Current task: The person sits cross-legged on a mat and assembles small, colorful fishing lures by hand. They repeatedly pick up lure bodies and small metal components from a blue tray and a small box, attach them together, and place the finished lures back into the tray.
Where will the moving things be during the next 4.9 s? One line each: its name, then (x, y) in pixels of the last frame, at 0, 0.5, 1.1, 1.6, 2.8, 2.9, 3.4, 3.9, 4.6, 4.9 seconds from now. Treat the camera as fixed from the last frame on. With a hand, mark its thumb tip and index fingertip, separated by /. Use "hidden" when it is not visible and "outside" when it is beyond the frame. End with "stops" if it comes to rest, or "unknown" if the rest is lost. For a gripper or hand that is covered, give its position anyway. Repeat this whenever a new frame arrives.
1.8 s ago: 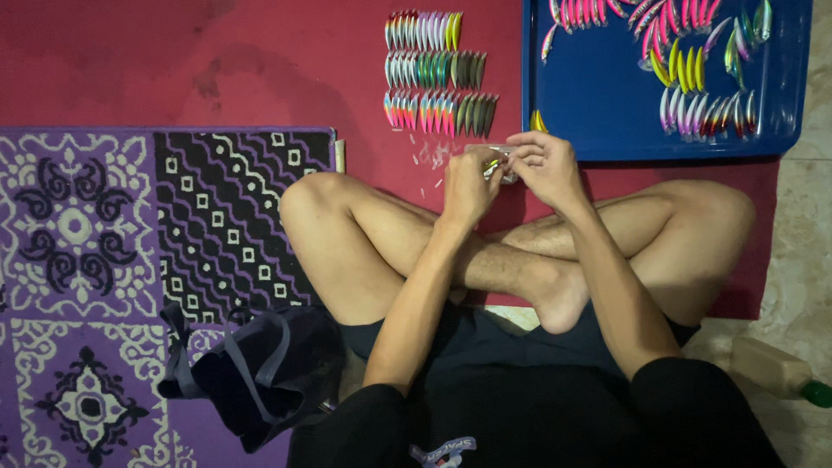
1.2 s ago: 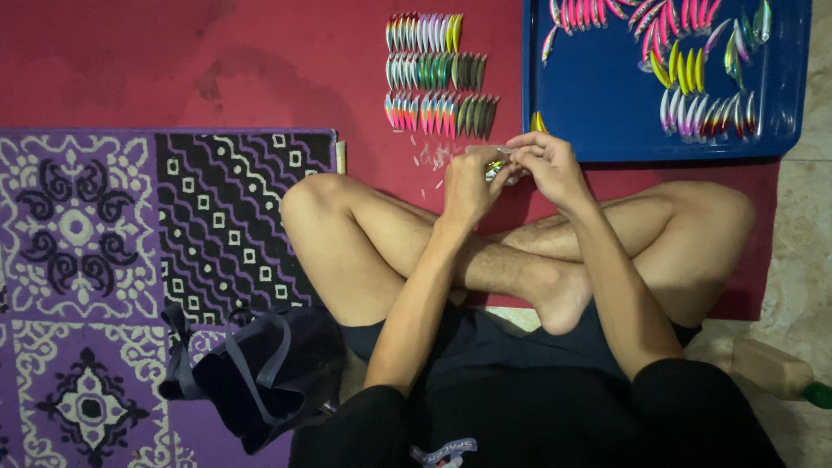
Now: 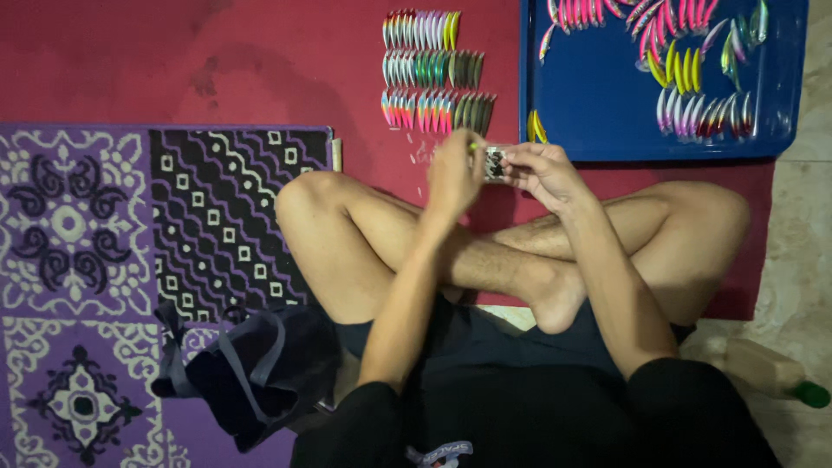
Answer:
yellow fishing lure: (473, 147) hidden hidden (484, 142) (506, 144) (506, 144) (506, 143) (506, 143) (512, 146) (513, 151)
left hand: (484, 149)/(483, 145) (424, 146)/(425, 147) (429, 151)/(423, 143) (496, 145)/(501, 115) (508, 149)/(515, 119) (507, 148)/(514, 120) (508, 146)/(513, 120) (508, 146)/(514, 119) (504, 144)/(513, 117) (501, 134)/(508, 118)
right hand: (508, 156)/(504, 151) (508, 154)/(506, 148) (513, 152)/(510, 146) (515, 149)/(515, 141) (517, 148)/(511, 148) (517, 148)/(512, 148) (519, 148)/(511, 148) (518, 148)/(511, 148) (517, 149)/(516, 137) (511, 150)/(510, 139)

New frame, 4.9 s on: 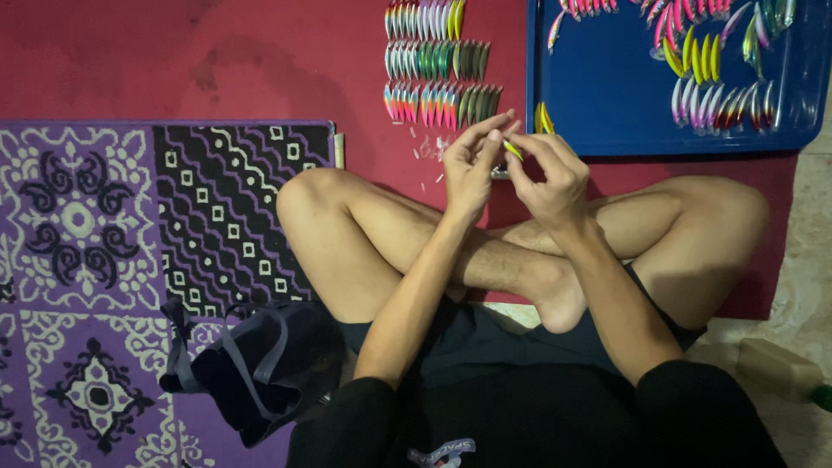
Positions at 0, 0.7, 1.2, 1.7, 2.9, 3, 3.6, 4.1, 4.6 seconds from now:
yellow fishing lure: (511, 148) (497, 145) (502, 143) (503, 143) (499, 140) (499, 140) (494, 138) (495, 133) (468, 82)
left hand: (499, 131)/(506, 113) (493, 134)/(500, 119) (506, 141)/(504, 117) (510, 149)/(509, 113) (508, 148)/(507, 114) (509, 148)/(507, 115) (496, 135)/(505, 114) (505, 136)/(506, 109) (445, 108)/(432, 84)
right hand: (509, 148)/(507, 136) (506, 150)/(495, 149) (511, 150)/(514, 142) (507, 146)/(517, 145) (503, 150)/(508, 167) (502, 153)/(507, 169) (506, 148)/(501, 147) (506, 143)/(509, 137) (461, 105)/(469, 64)

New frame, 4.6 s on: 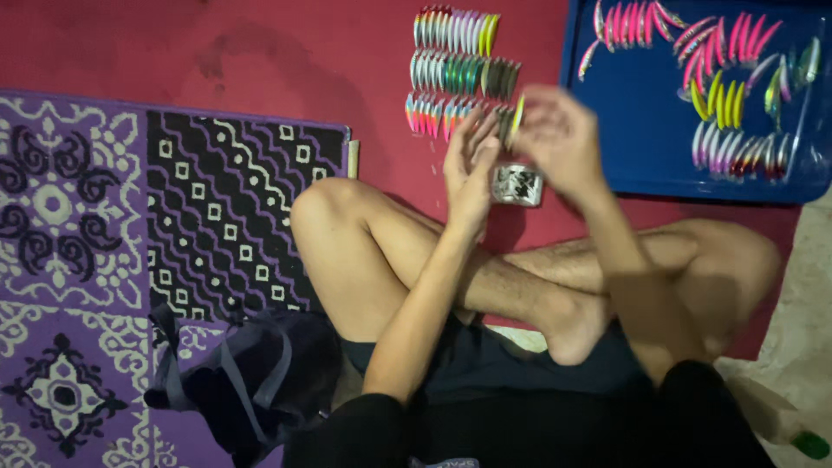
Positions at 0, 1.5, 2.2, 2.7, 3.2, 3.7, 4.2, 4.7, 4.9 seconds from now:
yellow fishing lure: (519, 114) (501, 33) (510, 38) stops
yellow fishing lure: (575, 150) (575, 150) (581, 143) (530, 175) (517, 170) (506, 166) (519, 175) stops
left hand: (494, 140)/(479, 110) (505, 136)/(504, 126) (513, 150)/(512, 142) (523, 157)/(534, 142) (503, 155)/(517, 135) (520, 165)/(517, 147) (548, 184)/(545, 169) stops
right hand: (507, 136)/(522, 95) (499, 34)/(514, 2) (580, 158)/(581, 142) (525, 194)/(534, 167) (536, 191)/(526, 177) (522, 202)/(524, 181) (526, 208)/(539, 170) (528, 205)/(540, 178) (525, 204)/(534, 179)

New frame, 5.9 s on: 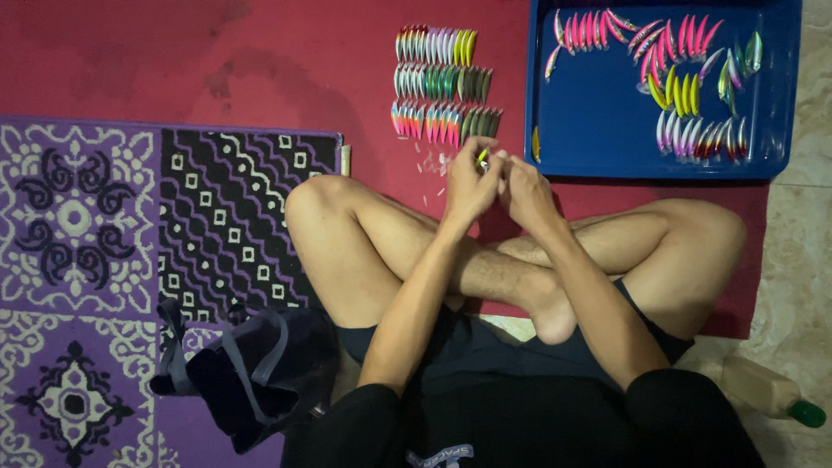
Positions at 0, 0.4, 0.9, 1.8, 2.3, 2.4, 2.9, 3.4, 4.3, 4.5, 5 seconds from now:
yellow fishing lure: (482, 156) (475, 156) (485, 161) (499, 176) (495, 169) (494, 169) (490, 171) (485, 170) (489, 160) hidden hidden
left hand: (504, 156)/(498, 143) (497, 151)/(494, 144) (509, 167)/(512, 157) (502, 175)/(507, 173) (504, 169)/(506, 160) (506, 168)/(506, 159) (508, 168)/(507, 163) (504, 171)/(505, 165) (501, 162)/(501, 161) (446, 155)/(441, 154) (429, 153)/(428, 153)
right hand: (497, 183)/(498, 178) (504, 178)/(501, 165) (513, 160)/(510, 152) (513, 163)/(509, 153) (511, 159)/(506, 157) (511, 158)/(506, 158) (510, 159)/(506, 159) (508, 160)/(504, 161) (508, 164)/(507, 159) (510, 163)/(507, 158) (521, 161)/(516, 155)

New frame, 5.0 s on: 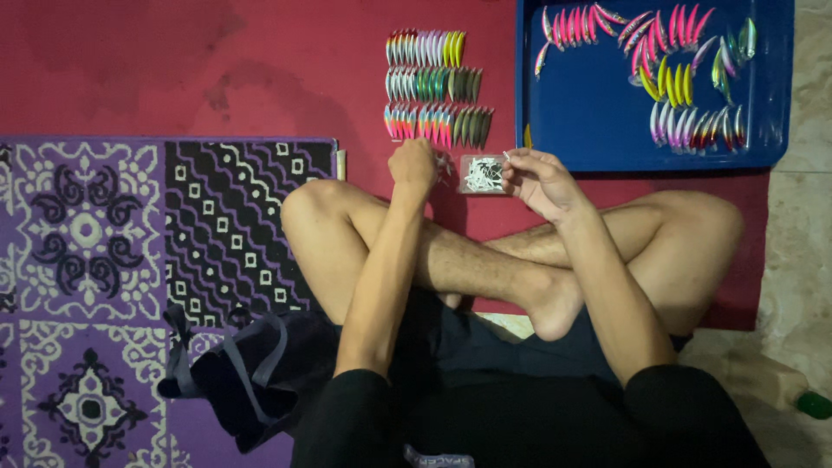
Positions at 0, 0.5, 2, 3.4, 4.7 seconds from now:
left hand: (423, 155)/(422, 155) (427, 164)/(418, 163) (484, 158)/(501, 137) (486, 159)/(486, 124) (501, 160)/(487, 138)

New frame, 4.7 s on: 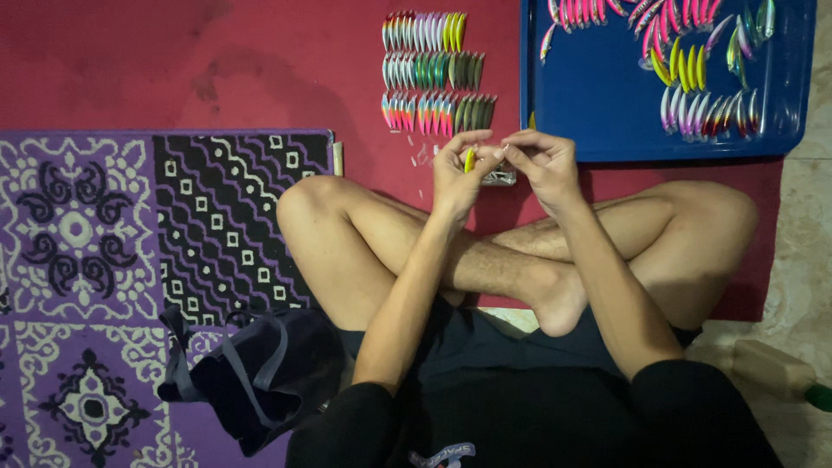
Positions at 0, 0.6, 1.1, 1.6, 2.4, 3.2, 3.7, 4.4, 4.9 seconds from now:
yellow fishing lure: (469, 160) (471, 141) (489, 156) (501, 149) (499, 146) (501, 147) (505, 151) (502, 151) (497, 156)
small white sticker strip: (503, 148) (516, 138) (517, 133) hidden hidden hidden hidden hidden hidden
left hand: (504, 153)/(489, 129) (467, 145)/(485, 119) (480, 143)/(490, 123) (496, 149)/(504, 126) (496, 148)/(503, 127) (499, 147)/(507, 128) (493, 144)/(503, 128) (502, 152)/(504, 135) (494, 151)/(492, 140)
right hand: (503, 147)/(505, 140) (518, 134)/(514, 130) (519, 134)/(517, 128) (509, 143)/(505, 139) (506, 146)/(505, 145) (508, 146)/(503, 148) (500, 152)/(508, 139) (504, 152)/(508, 153) (499, 155)/(500, 163)

